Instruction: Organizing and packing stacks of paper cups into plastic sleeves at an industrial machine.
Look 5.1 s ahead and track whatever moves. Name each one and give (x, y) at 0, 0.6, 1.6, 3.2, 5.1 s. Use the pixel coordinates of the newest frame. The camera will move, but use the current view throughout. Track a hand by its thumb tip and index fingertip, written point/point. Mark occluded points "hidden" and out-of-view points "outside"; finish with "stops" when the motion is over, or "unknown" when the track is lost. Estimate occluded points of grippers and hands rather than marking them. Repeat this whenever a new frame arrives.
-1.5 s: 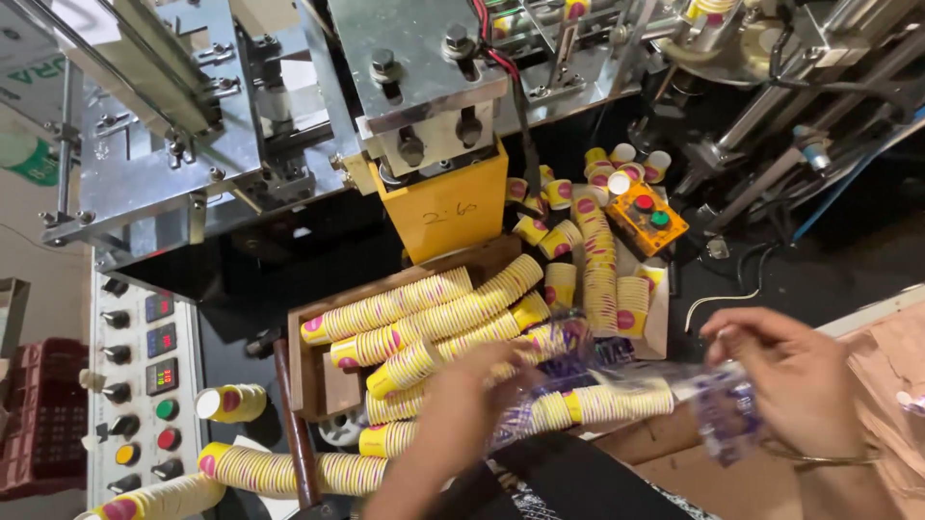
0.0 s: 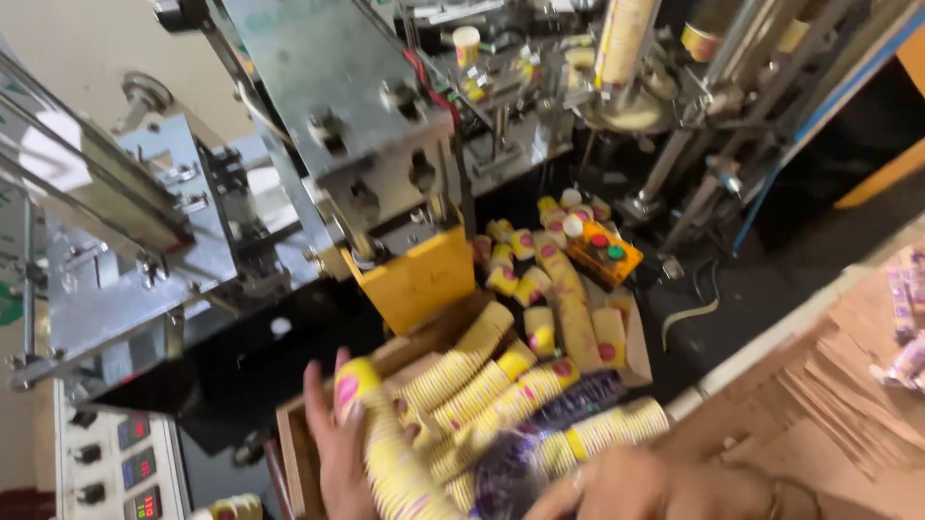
printed clear plastic sleeve: hidden (652, 429) (691, 334) outside hidden
long stack of yellow paper cups: (393, 455) outside outside outside hidden
left hand: (374, 410)/(326, 362) (581, 366)/(569, 298) (637, 378)/(642, 323) (751, 510)/(735, 494) unknown

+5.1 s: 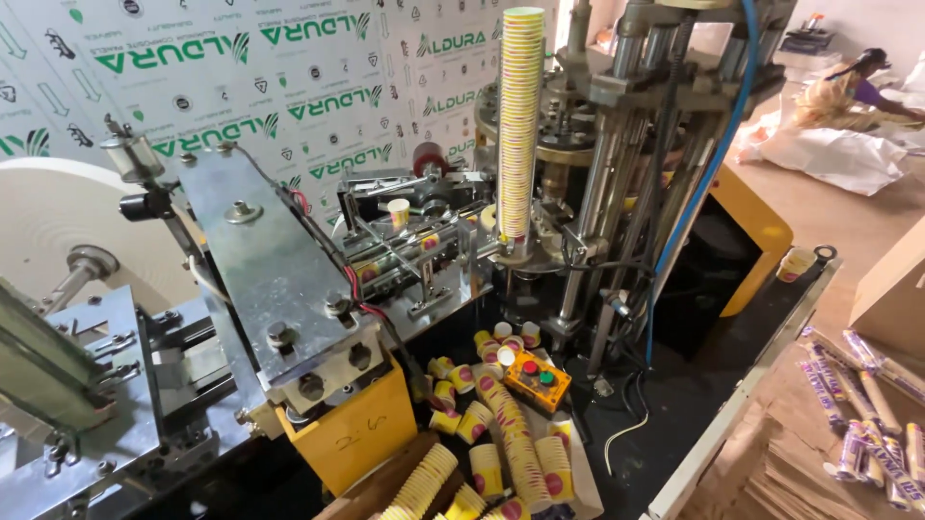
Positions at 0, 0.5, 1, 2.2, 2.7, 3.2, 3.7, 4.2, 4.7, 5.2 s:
long stack of yellow paper cups: (419, 484) (419, 484) (419, 484) (419, 484) (419, 484) (419, 484) (419, 484) (419, 484) (332, 504) (313, 506)

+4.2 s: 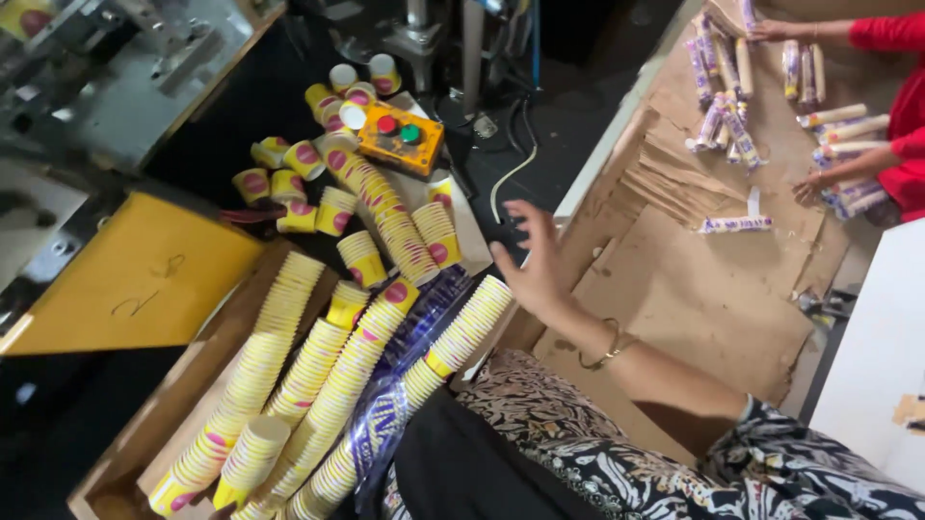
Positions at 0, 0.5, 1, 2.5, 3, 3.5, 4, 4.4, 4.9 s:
long stack of yellow paper cups: (249, 378) (222, 398) (201, 394) (173, 415) stops
short stack of yellow paper cups: (252, 459) (252, 459) (252, 459) (264, 453) (266, 470) outside outside outside (266, 497)
short stack of yellow paper cups: (361, 259) (361, 259) (361, 259) (373, 282) (291, 417) (254, 461) (284, 416) (314, 359) (274, 435)
left hand: (266, 497)/(240, 473) outside/(141, 515) (123, 513)/(90, 484) (242, 476)/(197, 449) (275, 497)/(201, 485) outside outside outside outside
right hand: (502, 246)/(520, 202) (322, 281)/(312, 238) (276, 312)/(284, 298) (374, 295)/(379, 281) (300, 425)/(294, 413) outside/(185, 495) (246, 512)/(210, 434) (282, 426)/(246, 380) (291, 484)/(259, 429)

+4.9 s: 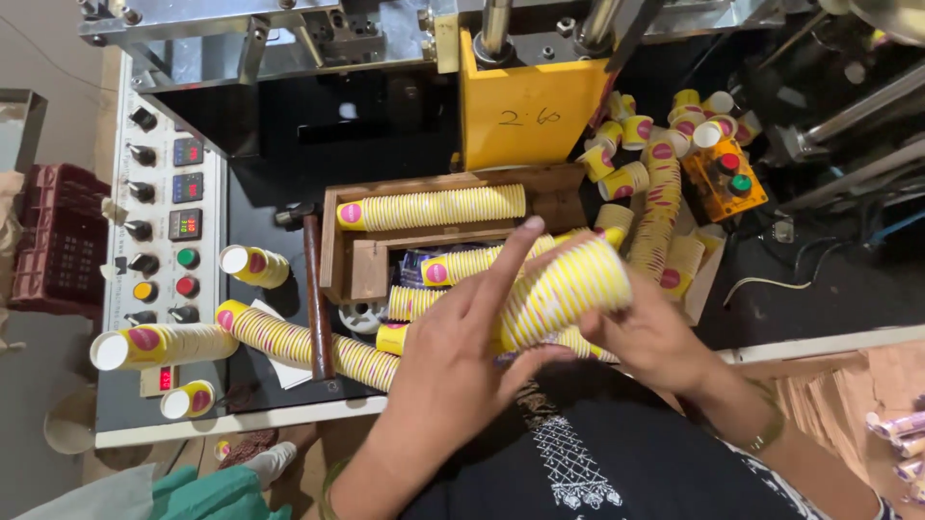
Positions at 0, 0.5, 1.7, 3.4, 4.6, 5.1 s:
short stack of yellow paper cups: (528, 311) (451, 244) (443, 248) stops
left hand: (563, 360)/(534, 237) (481, 270)/(499, 226) (602, 325)/(603, 320) (642, 200)/(658, 156) outside unknown
right hand: (583, 320)/(561, 269) (631, 292)/(643, 265) (670, 307)/(669, 304) (765, 148)/(839, 86) unknown

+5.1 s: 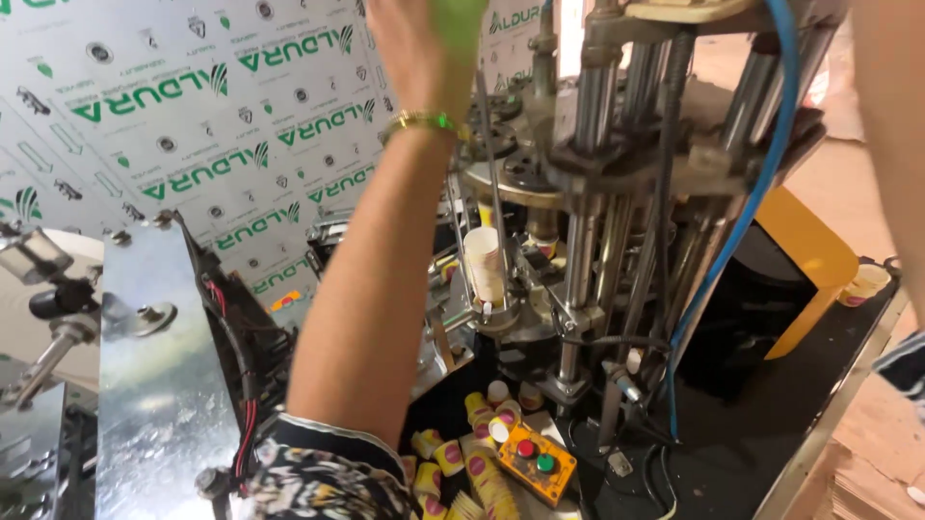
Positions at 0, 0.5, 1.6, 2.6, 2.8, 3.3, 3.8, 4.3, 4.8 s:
tall stack of yellow paper cups: (527, 212) (639, 378) outside outside stops

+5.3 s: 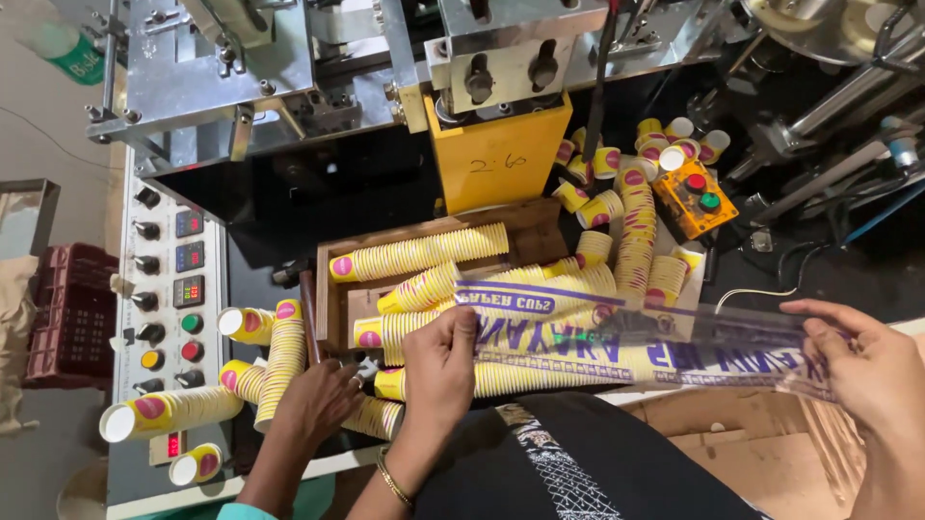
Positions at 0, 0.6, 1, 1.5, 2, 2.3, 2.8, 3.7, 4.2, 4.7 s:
long stack of yellow paper cups: (419, 251) (419, 251) (419, 251) (419, 251) (419, 251) (419, 251) (419, 251) (432, 218) (437, 311) (695, 328)
printed clear plastic sleeve: (636, 339) (647, 362) (640, 354) (585, 371) (602, 376) (593, 358) (645, 332) (564, 304) (574, 331) (750, 266)
left hand: (473, 320)/(470, 345) (507, 332)/(480, 345) (535, 344)/(506, 348) (565, 344)/(555, 332) (575, 363)/(594, 331) (555, 314)/(545, 314) (555, 382)/(557, 323) (340, 262)/(348, 229) (391, 225)/(395, 190) (644, 209)/(647, 166)
right hand: (806, 325)/(789, 309) (775, 331)/(767, 317) (745, 324)/(746, 315) (603, 347)/(602, 333) (611, 338)/(613, 324) (641, 365)/(627, 353) (709, 306)/(692, 299) (519, 242)/(529, 257) (650, 319)/(655, 334) (776, 210)/(785, 196)

